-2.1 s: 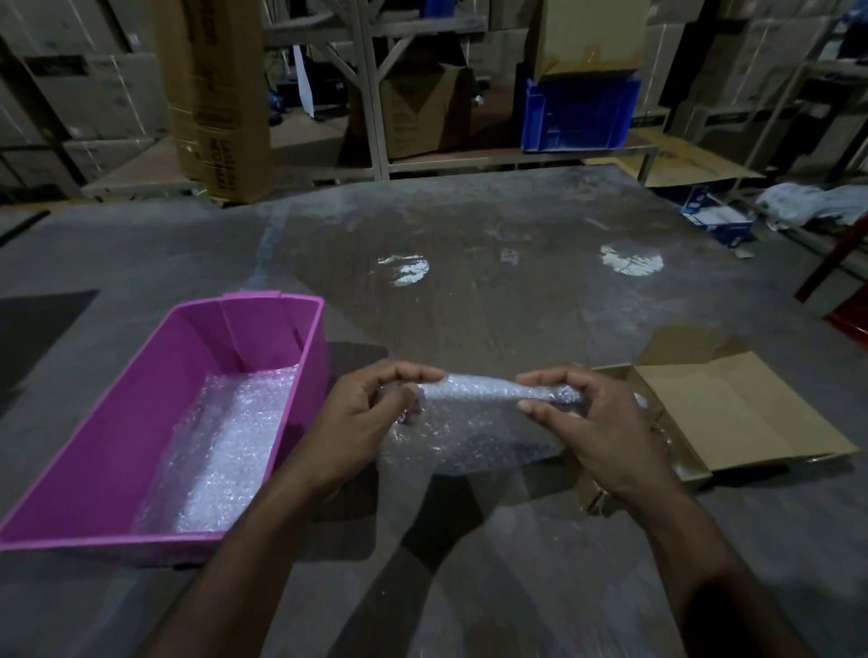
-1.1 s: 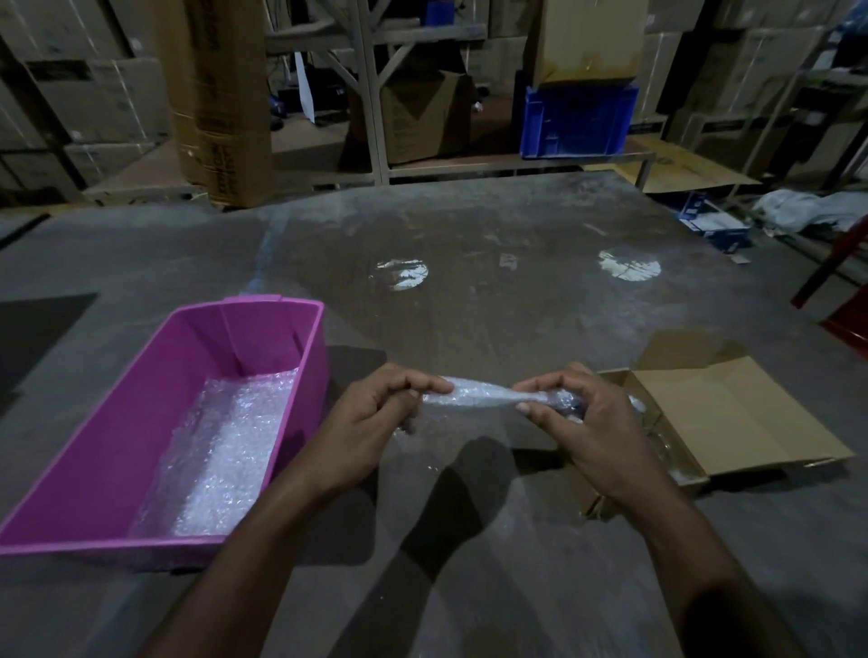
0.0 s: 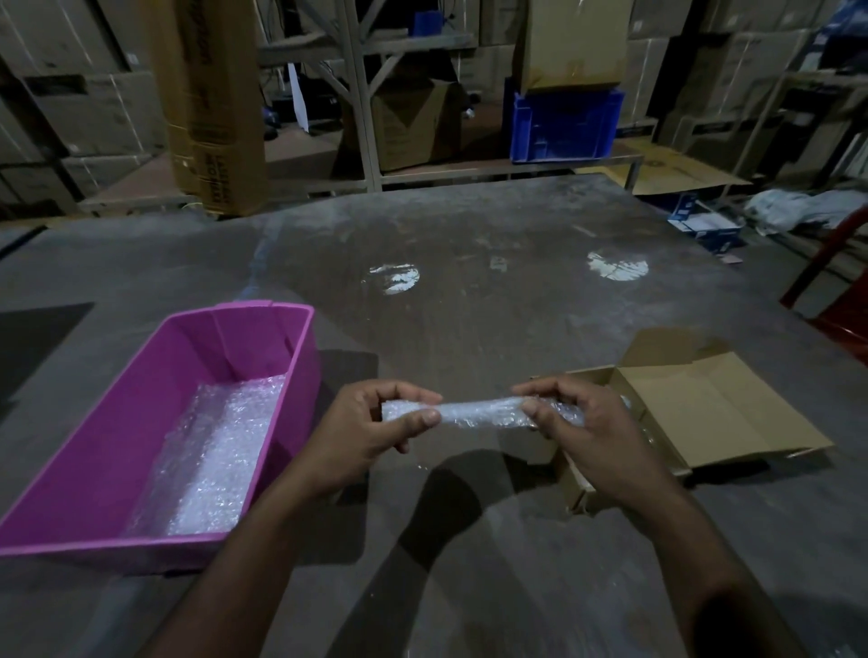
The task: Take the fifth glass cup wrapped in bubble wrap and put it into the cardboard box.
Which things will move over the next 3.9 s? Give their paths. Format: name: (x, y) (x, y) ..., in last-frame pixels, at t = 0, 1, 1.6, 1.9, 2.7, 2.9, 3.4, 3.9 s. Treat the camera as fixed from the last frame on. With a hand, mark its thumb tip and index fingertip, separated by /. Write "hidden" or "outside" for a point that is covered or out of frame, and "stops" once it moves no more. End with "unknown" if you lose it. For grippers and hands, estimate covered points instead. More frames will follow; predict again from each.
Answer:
small bubble wrap sheet: (480, 412) (554, 447) (616, 409) (606, 402) (589, 427) stops
left hand: (435, 417)/(439, 406) (534, 431)/(546, 411) (620, 425)/(603, 385) (589, 410)/(585, 395) (577, 425)/(575, 427) (575, 424)/(575, 419) stops
right hand: (525, 404)/(515, 398) (575, 459)/(574, 451) (638, 404)/(632, 396) (616, 416)/(613, 396) (602, 422)/(594, 423) (611, 415)/(597, 416) (619, 421)/(591, 419) (629, 419)/(600, 412)

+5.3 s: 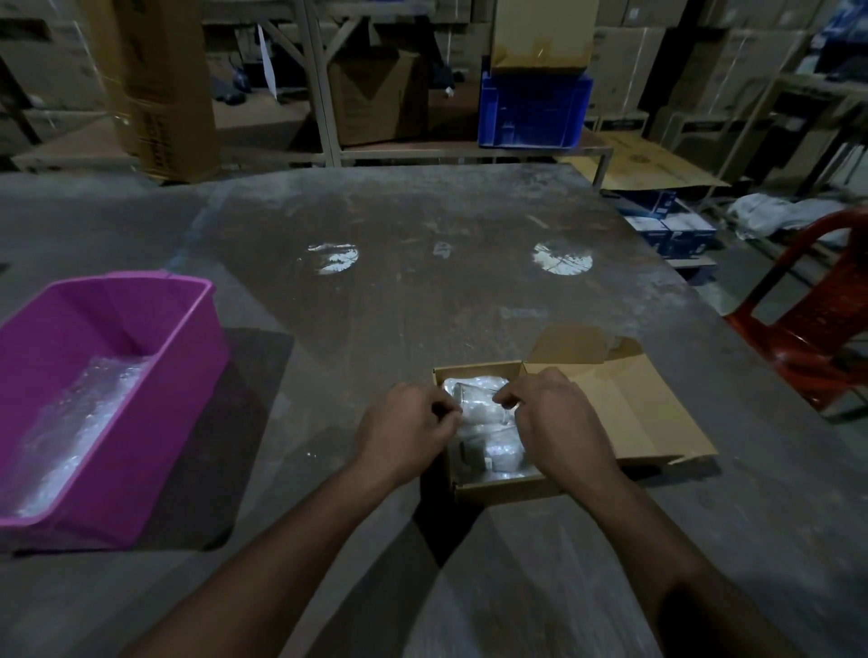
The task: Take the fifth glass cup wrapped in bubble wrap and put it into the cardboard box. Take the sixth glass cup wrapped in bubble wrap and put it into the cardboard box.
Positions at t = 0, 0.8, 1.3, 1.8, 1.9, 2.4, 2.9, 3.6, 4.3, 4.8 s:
large bubble wrap sheet: (73, 434) (73, 434) (73, 434) (50, 429) (38, 436) outside (89, 419) (272, 513) (325, 486) (303, 499)
left hand: (456, 411)/(458, 411) (52, 392)/(60, 393) (25, 450)/(26, 418) (31, 459)/(35, 406) (31, 463)/(28, 396) outside (17, 264)/(27, 271) (309, 426)/(308, 414) (275, 377)/(285, 365) (252, 359)/(269, 366)
right hand: (531, 407)/(495, 392) (133, 419)/(92, 423) (90, 467)/(76, 474) (106, 433)/(91, 438) (86, 408)/(71, 411) outside/(45, 333) (231, 343)/(199, 329) (333, 435)/(347, 412) (416, 371)/(408, 386) (441, 385)/(406, 394)

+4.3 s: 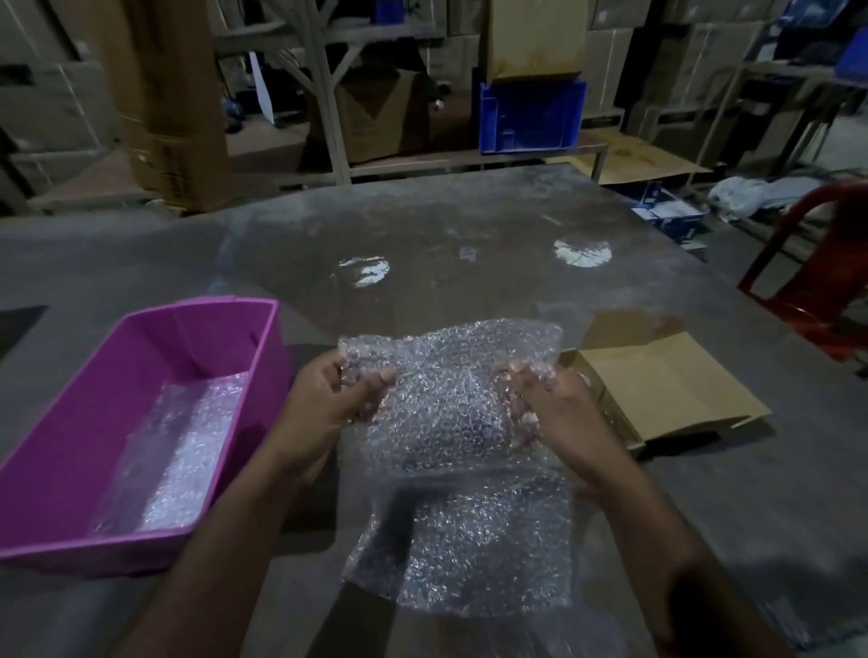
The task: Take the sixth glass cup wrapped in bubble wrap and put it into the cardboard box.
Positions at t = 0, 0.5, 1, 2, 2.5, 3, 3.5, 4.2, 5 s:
large bubble wrap sheet: (458, 468) (442, 482) (440, 484) (442, 474) (452, 460) (443, 454) (447, 446) (437, 430) (436, 417)
left hand: (391, 376)/(389, 366) (359, 364)/(384, 367) (382, 383)/(375, 352) (376, 381)/(374, 363) (374, 364)/(388, 343) (374, 360)/(389, 342) (378, 371)/(377, 361) (378, 368)/(377, 332) (375, 363)/(390, 351)
right hand: (517, 358)/(502, 375) (533, 372)/(506, 382) (492, 395)/(504, 359) (496, 389)/(499, 355) (504, 362)/(491, 347) (497, 368)/(487, 362) (495, 365)/(492, 357) (493, 366)/(487, 346) (502, 357)/(496, 351)

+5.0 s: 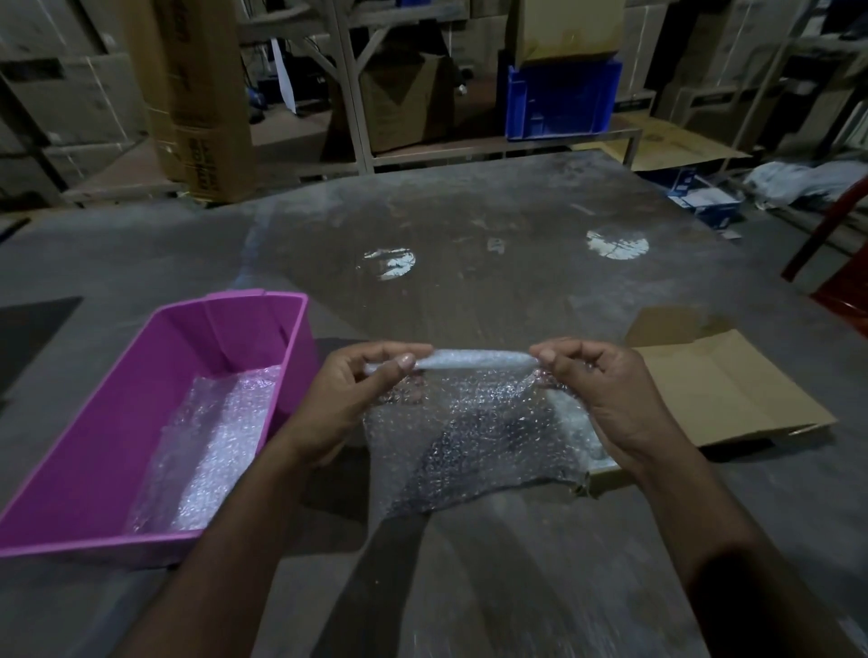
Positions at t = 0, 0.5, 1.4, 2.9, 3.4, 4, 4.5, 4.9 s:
large bubble wrap sheet: (472, 418) (464, 404) (475, 408) (484, 394) (476, 394) (480, 380) (476, 371) (491, 368)
left hand: (414, 363)/(429, 351) (413, 370)/(406, 360) (416, 376)/(412, 347) (421, 382)/(420, 347) (418, 363)/(425, 351) (420, 383)/(420, 352) (412, 351)/(422, 345) (426, 388)/(430, 355)
right hand: (547, 359)/(539, 352) (533, 370)/(545, 356) (538, 368)/(538, 333) (549, 371)/(542, 351) (550, 374)/(546, 357) (557, 365)/(550, 344) (553, 375)/(556, 362) (564, 371)/(560, 355)

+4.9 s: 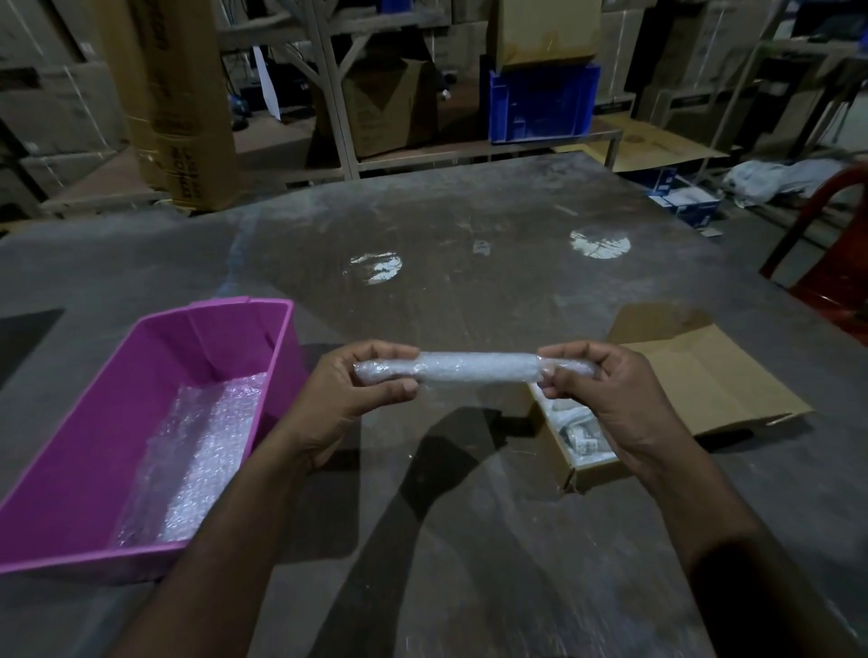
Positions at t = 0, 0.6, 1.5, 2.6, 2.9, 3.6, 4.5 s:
large bubble wrap sheet: (475, 368) (524, 391) (647, 386) (623, 380) (628, 392) (628, 396) (629, 412)
left hand: (411, 390)/(414, 357) (458, 429)/(471, 399) (606, 357)/(598, 344) (587, 346)/(593, 337) (599, 371)/(611, 363) (618, 379)/(600, 370) (612, 380)/(607, 363)
right hand: (546, 369)/(542, 354) (586, 377)/(597, 362) (696, 418)/(667, 388) (667, 424)/(639, 402) (656, 416)/(633, 402) (670, 443)/(670, 439) (653, 420)/(659, 432)

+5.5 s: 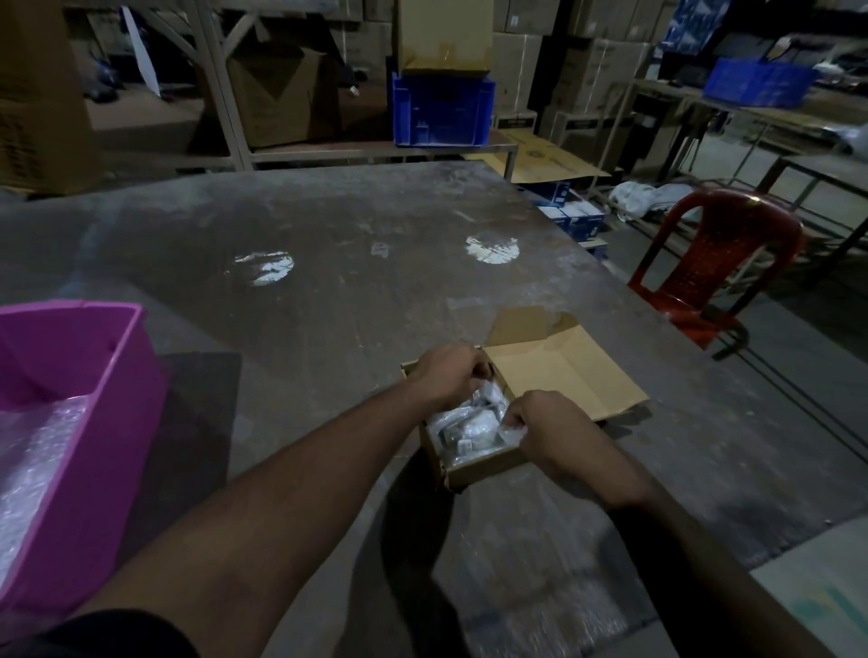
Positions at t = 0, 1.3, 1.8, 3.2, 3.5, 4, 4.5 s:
large bubble wrap sheet: (499, 407) (487, 388) stops
left hand: (481, 379)/(486, 371) (463, 380)/(465, 363) (462, 387)/(475, 372) (474, 383)/(469, 371) (468, 382)/(471, 373) (477, 391)/(463, 376) (475, 379)/(471, 375)
right hand: (524, 434)/(504, 422) (501, 393)/(477, 370) (509, 386)/(492, 376) (501, 388)/(489, 377) (498, 382)/(488, 373) (494, 379)/(480, 364) (492, 377)/(485, 369)

